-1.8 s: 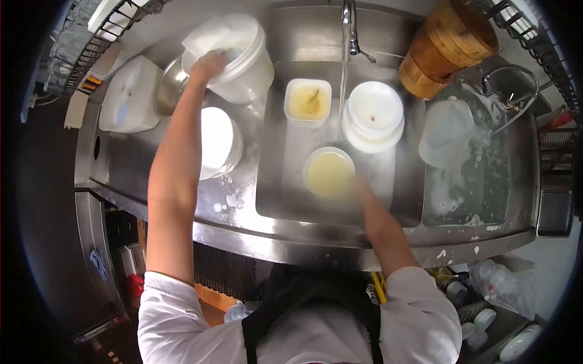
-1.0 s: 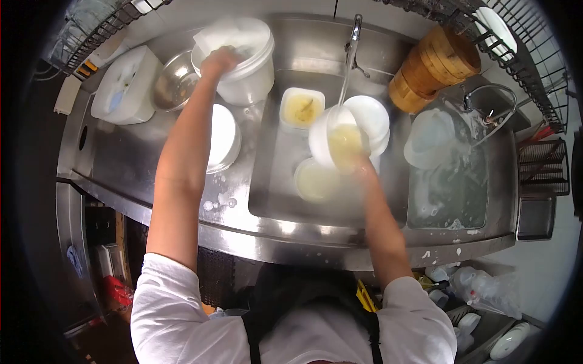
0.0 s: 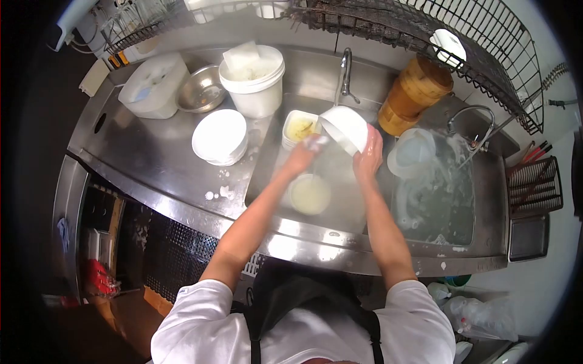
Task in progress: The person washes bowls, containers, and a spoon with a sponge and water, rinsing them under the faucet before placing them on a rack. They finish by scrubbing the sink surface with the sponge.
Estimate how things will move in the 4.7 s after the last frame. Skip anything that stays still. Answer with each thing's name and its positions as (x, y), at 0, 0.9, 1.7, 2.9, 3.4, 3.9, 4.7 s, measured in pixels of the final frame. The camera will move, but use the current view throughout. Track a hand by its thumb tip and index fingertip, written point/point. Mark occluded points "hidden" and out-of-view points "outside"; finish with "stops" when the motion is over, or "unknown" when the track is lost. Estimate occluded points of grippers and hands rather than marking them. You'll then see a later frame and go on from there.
blue-green sponge: (316, 142) (313, 150) (303, 163) (266, 132) (184, 126) (238, 49) (259, 74)
round white bowl: (345, 129) (332, 169) (330, 152) (289, 142) (242, 114) (219, 131) (218, 132)
left hand: (319, 146)/(317, 136) (315, 165)/(321, 156) (311, 166)/(305, 166) (265, 136)/(266, 119) (173, 118)/(190, 106) (236, 49)/(230, 44) (258, 77)/(254, 73)
right hand: (368, 148)/(372, 127) (354, 176)/(354, 174) (357, 171)/(369, 155) (302, 162)/(303, 157) (255, 121)/(258, 118) (235, 122)/(242, 122) (318, 198)/(319, 201)

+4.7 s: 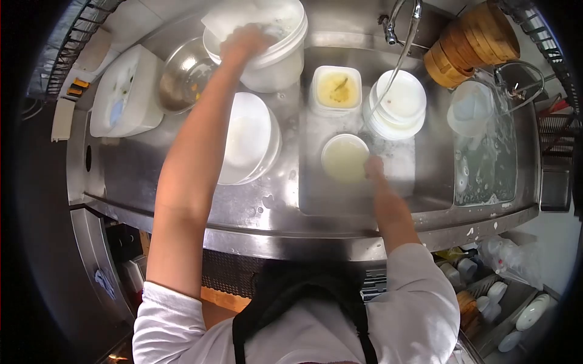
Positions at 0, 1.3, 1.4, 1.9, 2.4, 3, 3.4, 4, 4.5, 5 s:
blue-green sponge: (270, 34) (249, 28) (251, 43) (391, 139) (360, 144) (325, 146) (321, 133) (354, 169) (242, 198) (227, 204)
round white bowl: (346, 158) (380, 121) (386, 117) (394, 148) (366, 168) (370, 141) (373, 138) (383, 146) (366, 146) (352, 167)
left hand: (272, 39)/(260, 33) (235, 3)/(249, 1) (227, 24)/(259, 19) (398, 160)/(396, 143) (376, 165)/(367, 145) (345, 154)/(334, 143) (343, 145)/(335, 140) (355, 163)/(363, 152) (243, 207)/(245, 195) (219, 163)/(224, 160)
right hand: (367, 165)/(368, 167) (388, 138)/(384, 129) (396, 136)/(390, 124) (417, 149)/(423, 132) (395, 160)/(385, 161) (396, 161)/(402, 137) (402, 148)/(407, 129) (386, 157)/(384, 143) (378, 160)/(376, 146) (364, 182)/(362, 172)

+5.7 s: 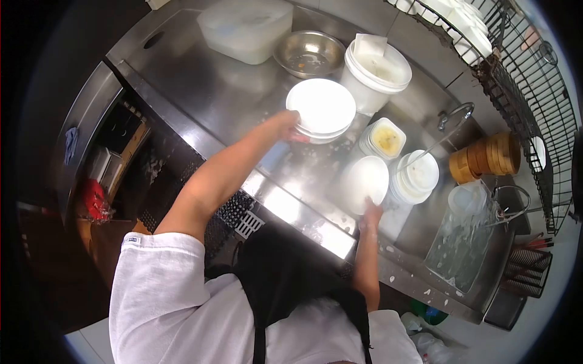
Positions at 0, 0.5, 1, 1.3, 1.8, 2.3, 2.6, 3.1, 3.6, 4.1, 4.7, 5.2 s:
blue-green sponge: (273, 157) (273, 157) (273, 157) (273, 157) (273, 157) (309, 179) (323, 180) (342, 185) (340, 187) (352, 187) (397, 190) (381, 163)
round white bowl: (321, 106) (316, 109) (261, 80) (240, 88) (247, 85) stops
round white bowl: (365, 185) (368, 186) (356, 143) (312, 109) (315, 114) stops
round white bowl: (354, 200) (354, 200) (354, 200) (354, 200) (354, 200) (348, 198) (372, 192) (419, 158) (415, 154) (418, 152) (408, 173) (400, 179)
stack of white bowls: (320, 133) (314, 140) (270, 109) (247, 114) (252, 101) stops
left hand: (301, 123)/(304, 122) (290, 116)/(292, 115) (238, 98)/(242, 99) (223, 108)/(228, 110) (266, 136)/(255, 127) (321, 185)/(317, 169) (339, 188)/(336, 174) (358, 194)/(355, 180) (356, 197)/(351, 185) (368, 198)/(363, 184) (403, 199)/(405, 189) (389, 175)/(386, 170)
right hand: (367, 198)/(369, 194) (369, 199)/(372, 195) (365, 164)/(366, 156) (337, 122)/(343, 119) (368, 140)/(366, 141) (362, 204)/(361, 203) (382, 203)/(379, 200) (419, 174)/(414, 166) (411, 156)/(410, 150) (416, 153)/(411, 145) (415, 194)/(424, 183) (419, 199)/(422, 185)

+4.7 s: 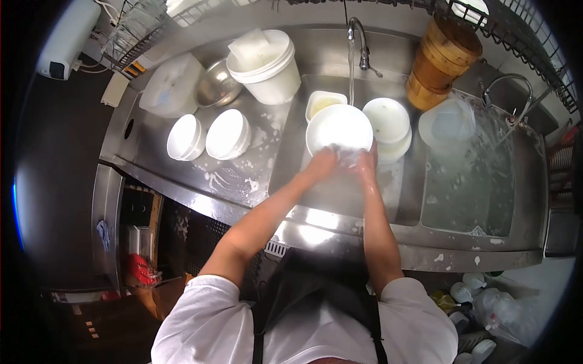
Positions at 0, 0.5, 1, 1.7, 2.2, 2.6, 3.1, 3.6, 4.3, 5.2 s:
blue-green sponge: (344, 157) (310, 140) (322, 139) (304, 151) (297, 138) (335, 161) (301, 127) (284, 134) hidden (220, 40)
round white bowl: (339, 135) (333, 146) (311, 154) (334, 137) (330, 140) (324, 144) (332, 147) (293, 172) (188, 163) (179, 135)
left hand: (344, 165)/(345, 152) (316, 148)/(312, 144) (326, 148)/(325, 139) (318, 154)/(312, 144) (313, 145)/(296, 137) (340, 170)/(338, 161) (302, 143)/(299, 125) (270, 141)/(278, 138) (174, 142)/(182, 134) (161, 64)/(171, 56)
right hand: (359, 152)/(369, 134) (358, 157)/(361, 139) (340, 155)/(342, 150) (356, 159)/(367, 137) (352, 157)/(363, 138) (351, 148)/(359, 140) (356, 155)/(360, 148) (316, 182)/(311, 177) (193, 169)/(201, 163) (189, 141)/(198, 129)

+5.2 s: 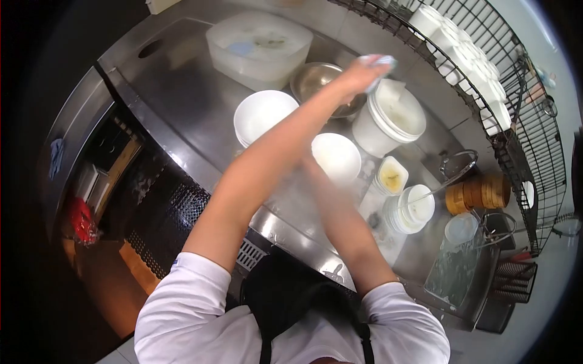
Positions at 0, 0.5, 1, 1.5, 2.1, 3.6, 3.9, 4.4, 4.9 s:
blue-green sponge: (381, 66) (397, 113) stops
round white bowl: (335, 158) (335, 158) (335, 158) (335, 161) (352, 182) (462, 274) (466, 266) (456, 244) hidden
round white bowl: (265, 118) (267, 126) (318, 134) (436, 230) (457, 269) hidden hidden hidden hidden
stack of white bowls: (245, 143) (257, 156) (253, 119) (408, 204) (450, 257) hidden hidden hidden hidden
round white bowl: hidden hidden hidden (335, 173) (354, 190) hidden hidden hidden hidden
left hand: (390, 66)/(383, 58) (243, 100)/(256, 108) (272, 104)/(285, 101) (321, 173)/(318, 180) (341, 204)/(337, 195) (456, 278)/(451, 273) (463, 272)/(458, 266) (453, 278)/(448, 271) (420, 275)/(415, 269)
right hand: (281, 137)/(292, 127) (280, 147)/(285, 140) (328, 160)/(325, 142) (436, 245)/(432, 233) (454, 277)/(452, 273) (473, 273)/(467, 268) (464, 273)/(462, 269) (453, 254)/(452, 252) (453, 252)/(448, 248)

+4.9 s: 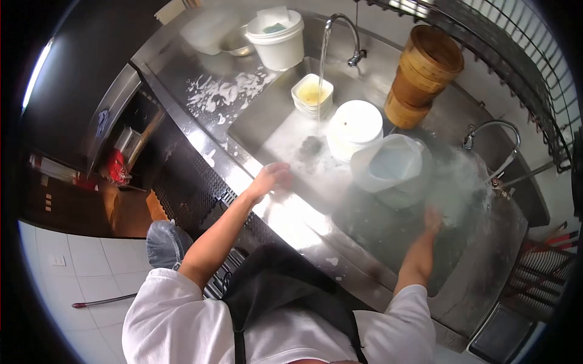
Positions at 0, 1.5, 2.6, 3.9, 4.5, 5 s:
blue-green sponge: (274, 28) (274, 28) (274, 28) (278, 30) (277, 18) (318, 139)
square white dish: (312, 91) (321, 101) (314, 118) (320, 107) (306, 98) (323, 130)
stack of square white dishes: (312, 110) (316, 115) (306, 135) (304, 117) stops
left hand: (285, 171)/(288, 168) (315, 89)/(317, 93) (294, 116)/(293, 109) (287, 39)/(288, 37) (279, 21)/(277, 13) (312, 144)/(324, 134)
right hand: (443, 209)/(437, 203) (330, 107)/(327, 105) (312, 145)/(314, 148) (318, 113)/(320, 112) (310, 109)/(314, 108) (332, 136)/(339, 142)

